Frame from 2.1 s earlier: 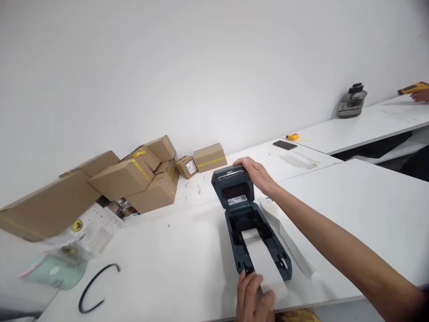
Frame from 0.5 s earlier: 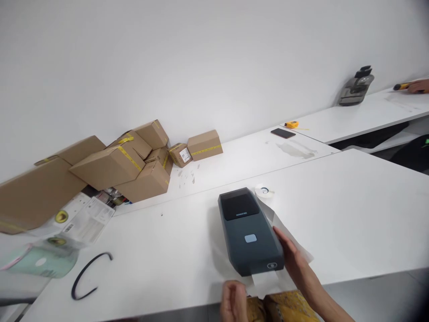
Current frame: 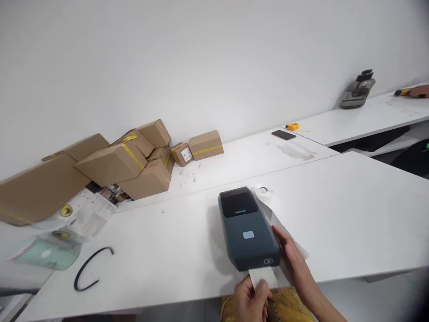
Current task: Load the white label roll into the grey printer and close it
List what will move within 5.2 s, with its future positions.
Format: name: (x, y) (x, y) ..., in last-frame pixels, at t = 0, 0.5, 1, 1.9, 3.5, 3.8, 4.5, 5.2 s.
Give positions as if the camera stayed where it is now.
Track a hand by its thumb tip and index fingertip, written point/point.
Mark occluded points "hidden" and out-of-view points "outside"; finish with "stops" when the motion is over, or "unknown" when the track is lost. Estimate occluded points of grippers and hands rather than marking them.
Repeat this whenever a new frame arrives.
large white label roll: (263, 194) (263, 194) (263, 194) (263, 194) (264, 195) (271, 193) (236, 212) (240, 219)

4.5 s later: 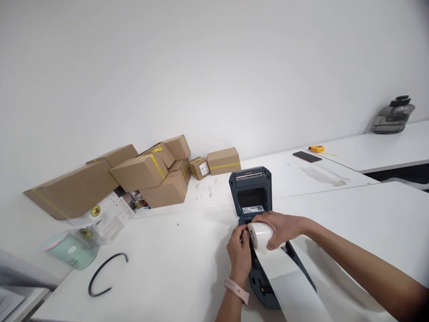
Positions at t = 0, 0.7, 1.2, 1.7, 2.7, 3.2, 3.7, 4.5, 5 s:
grey label printer: (267, 247) (267, 247) (278, 252) (273, 258) (275, 256) (276, 257) (272, 252) (276, 245) (269, 247)
left hand: (244, 230)/(250, 228) (249, 249)/(238, 238) unknown
right hand: (273, 251)/(255, 229) (273, 180)/(267, 183) (284, 207)/(270, 211) (298, 269)/(300, 244) (311, 288)/(292, 266) (308, 290)/(292, 265) (282, 282)/(274, 266) (302, 253)/(280, 220) (255, 162)/(252, 172)

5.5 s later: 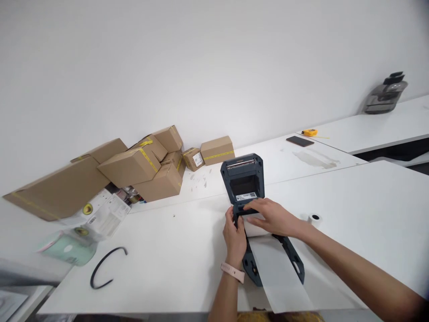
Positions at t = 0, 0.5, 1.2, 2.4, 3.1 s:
large white label roll: (255, 225) (258, 226) (289, 202) (283, 203) (283, 203)
small white label roll: (314, 220) (314, 220) (314, 220) (261, 228) hidden
right hand: (250, 215)/(247, 211) (258, 241)/(246, 222) (297, 209)/(280, 193) (270, 234)/(262, 226) unknown

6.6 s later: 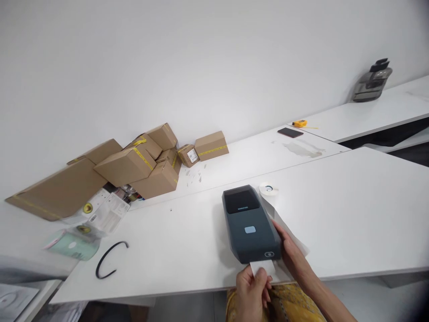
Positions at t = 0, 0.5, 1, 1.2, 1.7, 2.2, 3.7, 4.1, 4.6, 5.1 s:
large white label roll: (269, 193) (269, 193) (269, 193) (269, 193) (269, 193) (269, 193) (269, 193) (268, 193) (256, 202) (242, 211)
small white label roll: hidden hidden hidden hidden (245, 221) (245, 221) (280, 213) stops
left hand: (266, 263)/(270, 279) (227, 262)/(226, 247) unknown

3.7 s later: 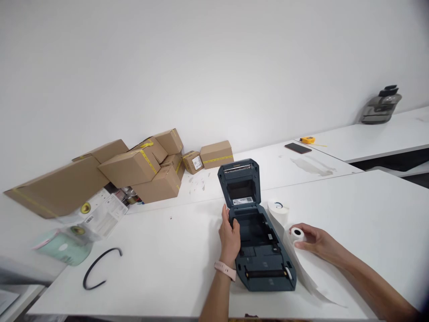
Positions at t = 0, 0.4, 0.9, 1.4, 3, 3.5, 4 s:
grey label printer: (255, 234) (254, 235) (255, 234) (253, 235) (255, 239) (258, 243) (259, 244)
large white label roll: (278, 211) (279, 210) (265, 219) (251, 228) (253, 234) hidden hidden
right hand: (295, 241)/(290, 233) (290, 217)/(282, 202) unknown

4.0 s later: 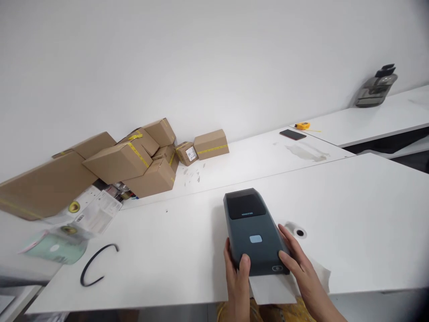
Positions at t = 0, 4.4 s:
right hand: (279, 245)/(279, 225) (285, 254)/(275, 226)

